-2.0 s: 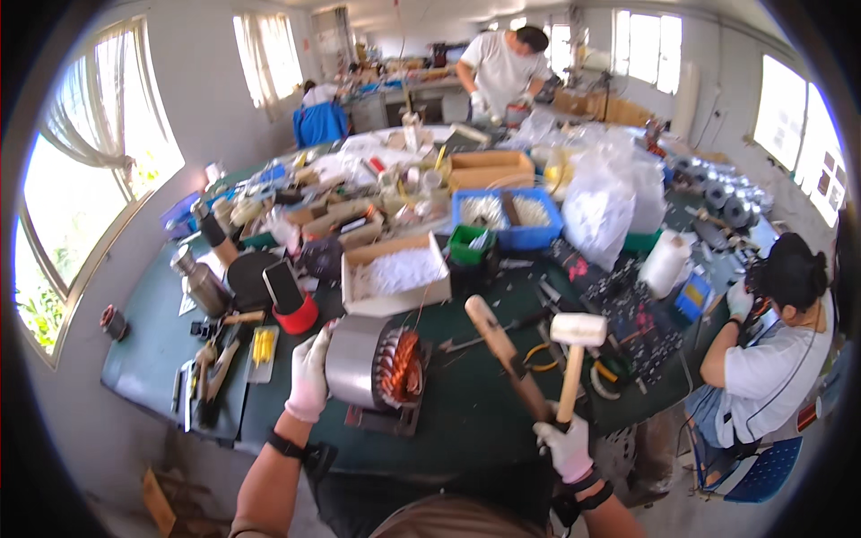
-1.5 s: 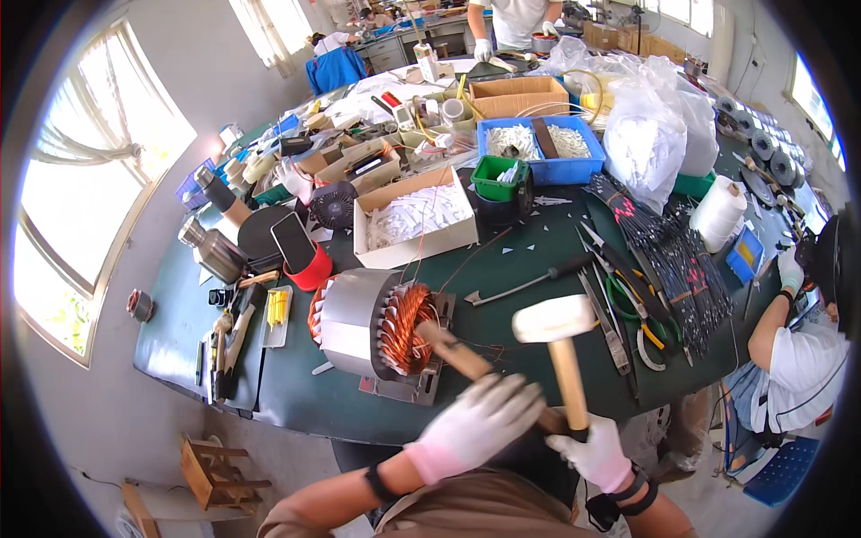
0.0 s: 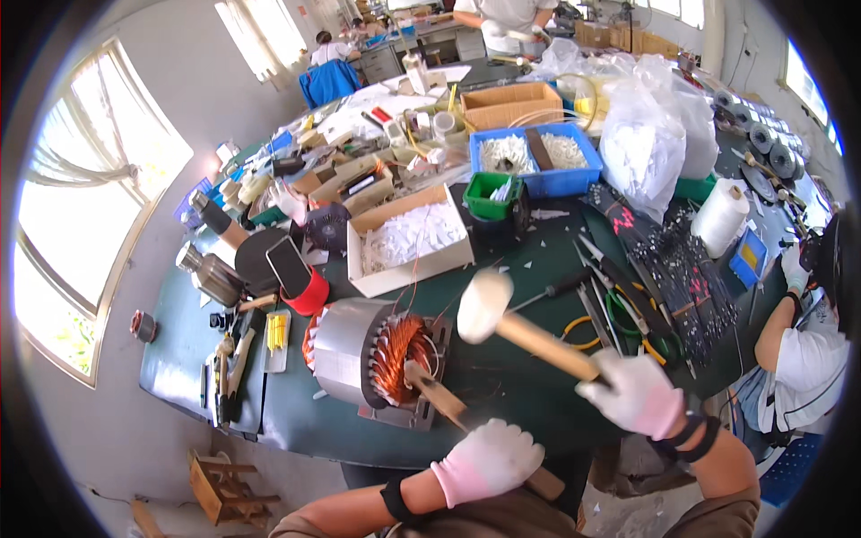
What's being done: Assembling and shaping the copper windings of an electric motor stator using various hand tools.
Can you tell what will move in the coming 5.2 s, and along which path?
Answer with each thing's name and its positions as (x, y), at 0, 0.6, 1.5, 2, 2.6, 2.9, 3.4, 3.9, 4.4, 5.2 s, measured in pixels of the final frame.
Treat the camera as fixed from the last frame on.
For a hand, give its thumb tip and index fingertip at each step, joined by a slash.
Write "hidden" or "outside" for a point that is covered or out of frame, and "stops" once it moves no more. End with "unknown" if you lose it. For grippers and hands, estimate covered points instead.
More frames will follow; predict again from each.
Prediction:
motor stator with copper windings: (366, 352) (366, 352) (366, 352) (380, 376) (384, 374) (380, 381) (373, 381) (368, 382) (376, 382) (376, 377)
white mallet with wooden handle: (511, 323) (568, 273) (576, 250) stops
flat wooden shaping stick: (474, 428) (549, 374) (579, 336) stops
yellow-handled needle-nose pliers: (579, 332) (579, 332) hidden hidden hidden (658, 340) (621, 366) (584, 377) (455, 373) (391, 382)
left hand: (521, 462)/(515, 461) (548, 451)/(577, 414) (386, 447)/(377, 426) (339, 384)/(360, 382) (345, 384)/(364, 386) (343, 396)/(362, 387) (338, 410)/(358, 391) (329, 399)/(354, 387) (343, 408)/(359, 397) (327, 404)/(336, 380)
right hand: (581, 394)/(600, 381) (613, 347)/(628, 332) (566, 369)/(566, 356) (613, 321)/(612, 313) (613, 291)/(622, 302) (672, 336)/(657, 342) (668, 369)/(642, 358) (592, 392)/(609, 394) (487, 384)/(490, 372) (449, 409)/(451, 386)

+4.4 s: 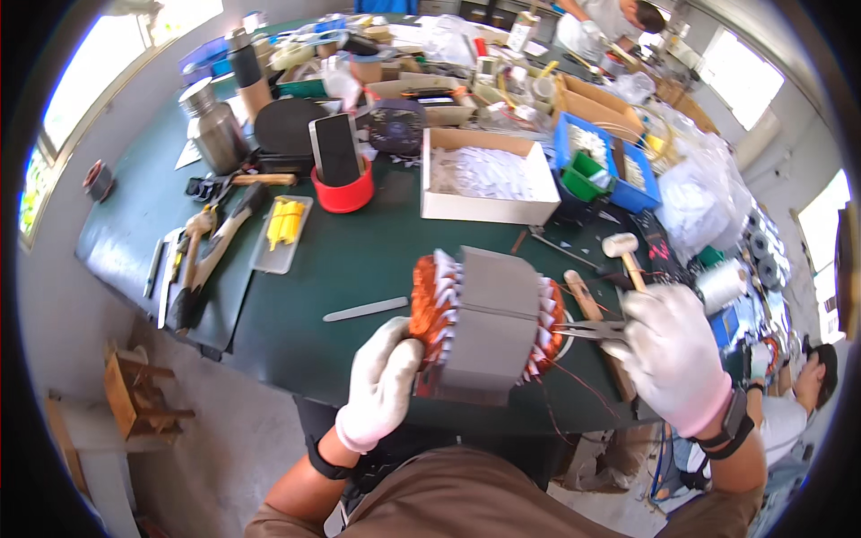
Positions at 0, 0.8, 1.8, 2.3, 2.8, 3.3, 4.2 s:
motor stator with copper windings: (487, 323) (482, 317) (468, 323) (462, 316) (458, 324) (456, 319) (471, 306)
yellow-handled needle-nose pliers: (608, 331) (572, 328) (498, 307) (461, 296) (454, 301) (460, 300) (467, 275)
left hand: (411, 347)/(426, 336) (386, 337)/(390, 308) (425, 340)/(432, 336) (420, 342)/(427, 337) (439, 310)/(435, 326) (440, 318)/(444, 316) (430, 323)/(430, 338)
right hand: (620, 348)/(636, 337) (607, 365)/(614, 342) (538, 311)/(541, 291) (520, 302)/(520, 287) (517, 318)/(519, 304) (515, 301)/(513, 290) (522, 273)/(526, 266)

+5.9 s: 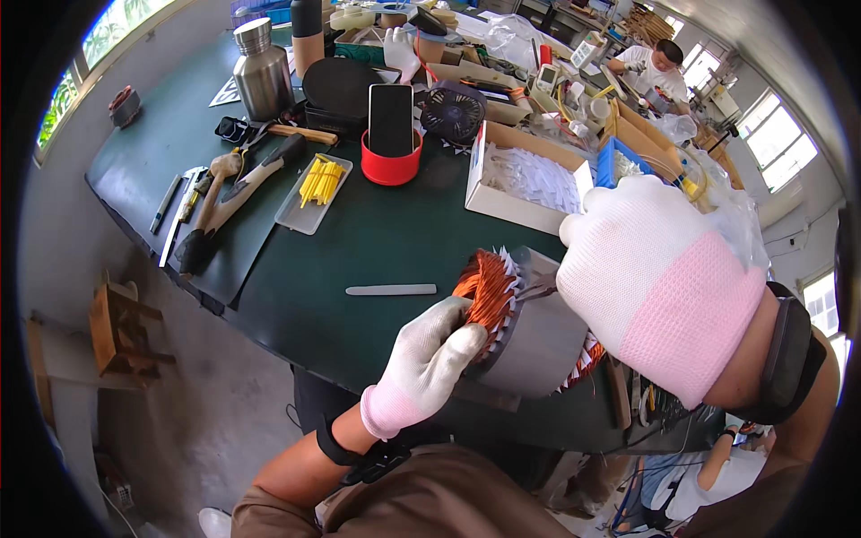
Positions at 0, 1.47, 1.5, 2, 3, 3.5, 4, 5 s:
motor stator with copper windings: (525, 323) (516, 323) (517, 323) (521, 321) (528, 328) (530, 323) (527, 325) (503, 325)
yellow-handled needle-nose pliers: (543, 288) (530, 297) (531, 295) (627, 336) (609, 345) (664, 358) (670, 343) hidden
left hand: (480, 329)/(481, 323) (491, 305)/(486, 326) (490, 306)/(487, 326) (461, 328)/(467, 306) (471, 304)/(454, 267) (474, 345)/(472, 341) (453, 365)/(462, 339) (476, 366)/(460, 351)
right hand: (598, 306)/(596, 288) (570, 311)/(577, 297) (575, 312)/(584, 297) (644, 364)/(664, 352) (633, 366)/(649, 359) (654, 386)/(686, 378) (661, 369)/(689, 359) (573, 320)/(580, 308)

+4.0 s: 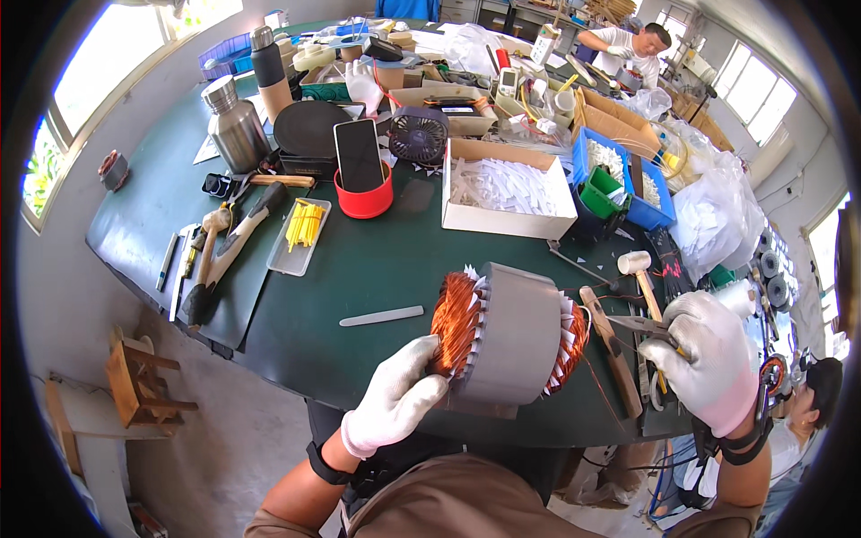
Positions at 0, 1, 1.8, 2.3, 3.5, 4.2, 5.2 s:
motor stator with copper windings: (509, 334) (486, 341) (493, 339) (473, 334) (501, 340) (505, 335) (497, 337)
yellow-handled needle-nose pliers: (654, 331) hidden (497, 321) hidden hidden (504, 319) hidden
left hand: (441, 380)/(448, 354) (458, 379)/(447, 366) (438, 351)/(452, 348) (451, 369)/(452, 357) (454, 370)/(450, 358) (444, 333)/(460, 334) (450, 355)/(453, 347)
right hand: (648, 358)/(676, 345) (534, 326)/(542, 314) (559, 335)/(548, 317) (524, 345)/(535, 322) (531, 308)/(534, 297) (550, 313)/(552, 300) (542, 332)/(547, 319)

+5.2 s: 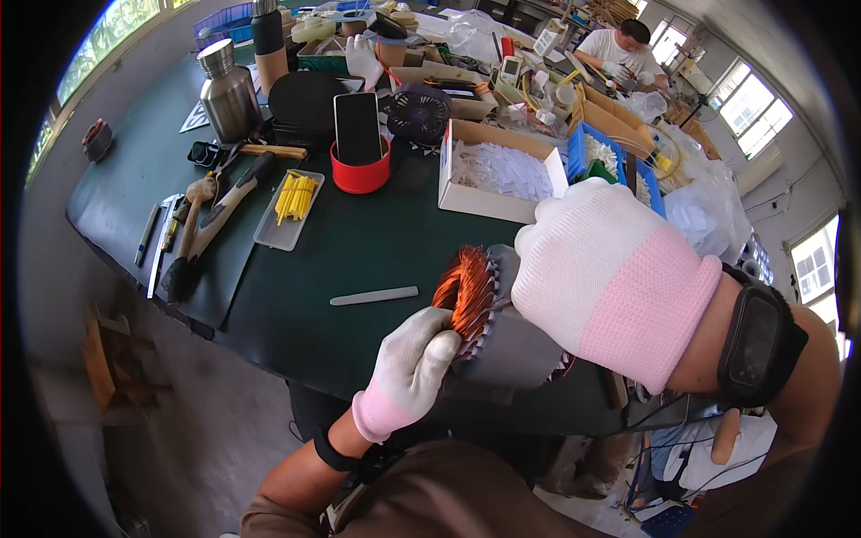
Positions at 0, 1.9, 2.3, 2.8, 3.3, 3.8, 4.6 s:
motor stator with copper windings: (498, 320) (519, 320) (514, 319) (510, 317) (517, 320) (512, 312) (512, 312)
yellow-handled needle-nose pliers: hidden (607, 328) (602, 318) (602, 333) (591, 373) (574, 331) (591, 338)
left hand: (457, 336)/(455, 328) (447, 317)/(461, 318) (434, 317)/(446, 299) (428, 319)/(440, 301) (435, 352)/(448, 334) (360, 319)/(364, 293) (396, 317)/(399, 292)
right hand: (558, 314)/(563, 301) (635, 337)/(641, 327) (619, 347)/(627, 333) (625, 354)/(629, 340) (582, 384)/(596, 392) (562, 354)/(571, 352) (574, 358)/(583, 356)

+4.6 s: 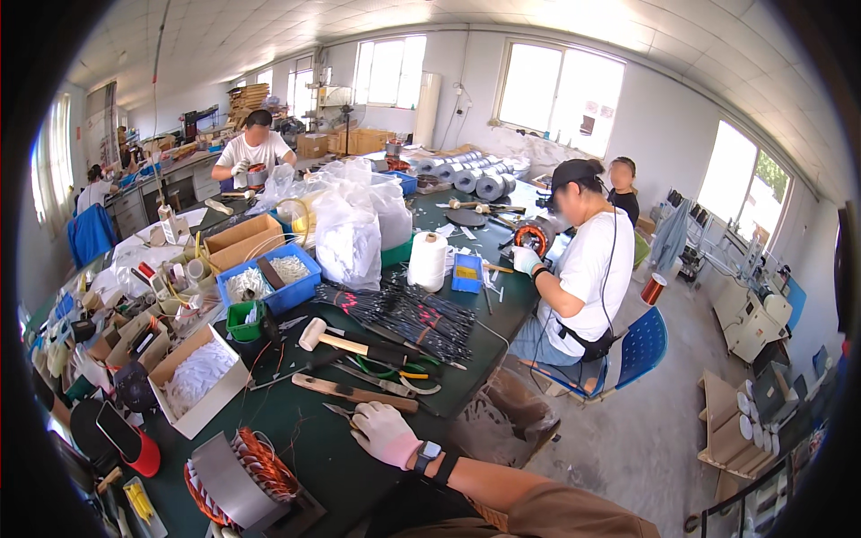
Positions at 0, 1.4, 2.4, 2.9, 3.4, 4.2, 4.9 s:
left hand: (224, 529)/(217, 514) outside/(225, 537) outside/(229, 537) outside/(224, 534) outside/(225, 534) outside outside
right hand: (355, 432)/(358, 424) (382, 510)/(379, 487) (389, 512)/(377, 487) (389, 514)/(376, 492) (377, 510)/(371, 497) (526, 467)/(540, 459) unknown

